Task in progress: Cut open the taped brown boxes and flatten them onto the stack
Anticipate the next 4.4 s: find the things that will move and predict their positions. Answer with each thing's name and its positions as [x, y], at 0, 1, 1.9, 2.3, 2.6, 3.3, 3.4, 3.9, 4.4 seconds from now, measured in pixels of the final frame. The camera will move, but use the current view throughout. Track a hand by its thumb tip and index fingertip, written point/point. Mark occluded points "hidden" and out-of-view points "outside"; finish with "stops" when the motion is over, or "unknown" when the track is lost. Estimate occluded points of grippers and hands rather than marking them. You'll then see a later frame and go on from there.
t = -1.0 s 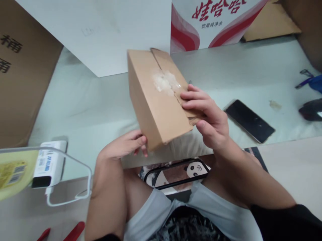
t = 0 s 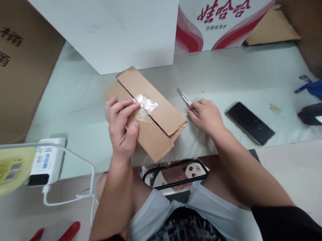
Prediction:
small taped brown cardboard box: [146, 114] [165, 121] stops
white utility knife: [188, 102] hidden [200, 136] [197, 134] [194, 132] [204, 138] [204, 139] [198, 134] [206, 143]
left hand: [136, 122]/[141, 106] [160, 131]/[169, 117] stops

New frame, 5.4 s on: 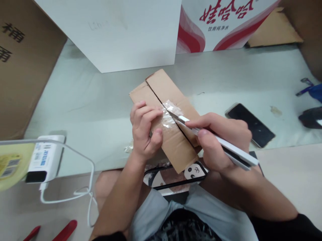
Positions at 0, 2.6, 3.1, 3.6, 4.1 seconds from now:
small taped brown cardboard box: [167, 119] [147, 100] [156, 104] [156, 94] [158, 91]
white utility knife: [215, 140] [213, 98] stops
left hand: [160, 131]/[165, 114] [109, 117]/[128, 114] unknown
right hand: [199, 130]/[185, 133] [184, 118]/[177, 100] [186, 120]/[188, 97] [190, 108]/[197, 104] [199, 99]/[195, 105]

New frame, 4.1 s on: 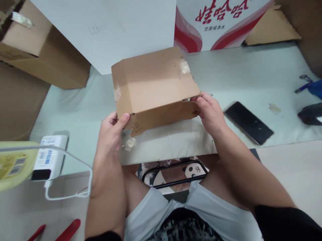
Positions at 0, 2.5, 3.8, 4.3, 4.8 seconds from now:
small taped brown cardboard box: [155, 90] [141, 120] [302, 40] [269, 38] [258, 37]
left hand: [128, 115]/[129, 112] [85, 107]/[101, 104] [94, 109]/[101, 108] [100, 106]/[106, 109] [93, 106]/[101, 109]
right hand: [194, 98]/[192, 104] [182, 113]/[183, 103] [274, 112]/[292, 113] unknown

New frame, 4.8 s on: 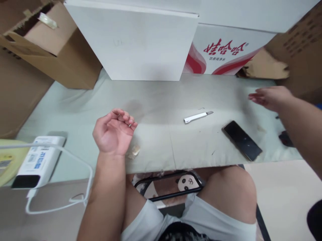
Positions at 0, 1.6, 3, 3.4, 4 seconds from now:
taped brown cardboard box with tabbed flaps: [58, 51] [134, 127] [141, 103] [152, 108] [149, 107]
left hand: [113, 111]/[119, 115] [44, 107]/[45, 101] [84, 106]/[67, 91] [132, 115]/[112, 91] [136, 116]/[135, 99]

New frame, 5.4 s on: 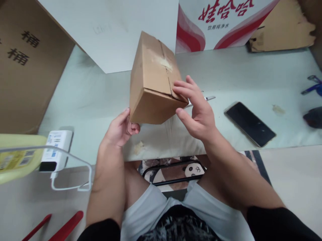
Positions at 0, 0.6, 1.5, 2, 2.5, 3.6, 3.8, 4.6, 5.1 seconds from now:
taped brown cardboard box with tabbed flaps: [156, 80] [145, 105] [161, 108] [162, 108] [160, 108] stops
white utility knife: [206, 100] [206, 100] [221, 77] [208, 116] [198, 116] [182, 121] [181, 120] [185, 124] [183, 122]
left hand: [136, 112]/[137, 114] [117, 111]/[112, 96] [139, 121]/[141, 101] [141, 124]/[143, 102] stops
right hand: [175, 110]/[166, 92] [169, 129]/[155, 119] [207, 81]/[211, 74] [181, 114]/[186, 113] [185, 117]/[184, 115] [175, 123]/[170, 129] [176, 124]/[172, 129] [180, 128]/[176, 134] [179, 125]/[175, 132]

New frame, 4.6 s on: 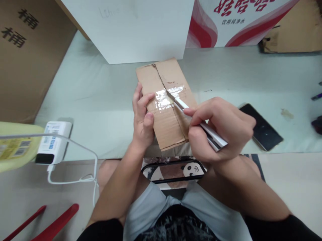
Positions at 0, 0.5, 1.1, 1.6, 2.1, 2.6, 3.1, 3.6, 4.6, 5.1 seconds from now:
white utility knife: [198, 121] [198, 120] [206, 120] [208, 121] [210, 118] [207, 117] [211, 120] [212, 122] [235, 136] [207, 88]
left hand: [150, 118]/[153, 96] [150, 118]/[152, 96] [149, 118]/[153, 96] [148, 117]/[152, 97] [148, 117]/[152, 97] [148, 117]/[152, 97] [148, 117]/[152, 97] [148, 116]/[152, 96] [148, 118]/[153, 95] [145, 114]/[147, 93]
right hand: [196, 125]/[194, 132] [195, 122]/[192, 129] [205, 122]/[201, 130] [205, 124]/[205, 134] [207, 122]/[211, 131] [203, 118]/[205, 127] [205, 123]/[209, 130] [204, 122]/[208, 129] [222, 134]/[222, 144] [193, 110]/[192, 102]

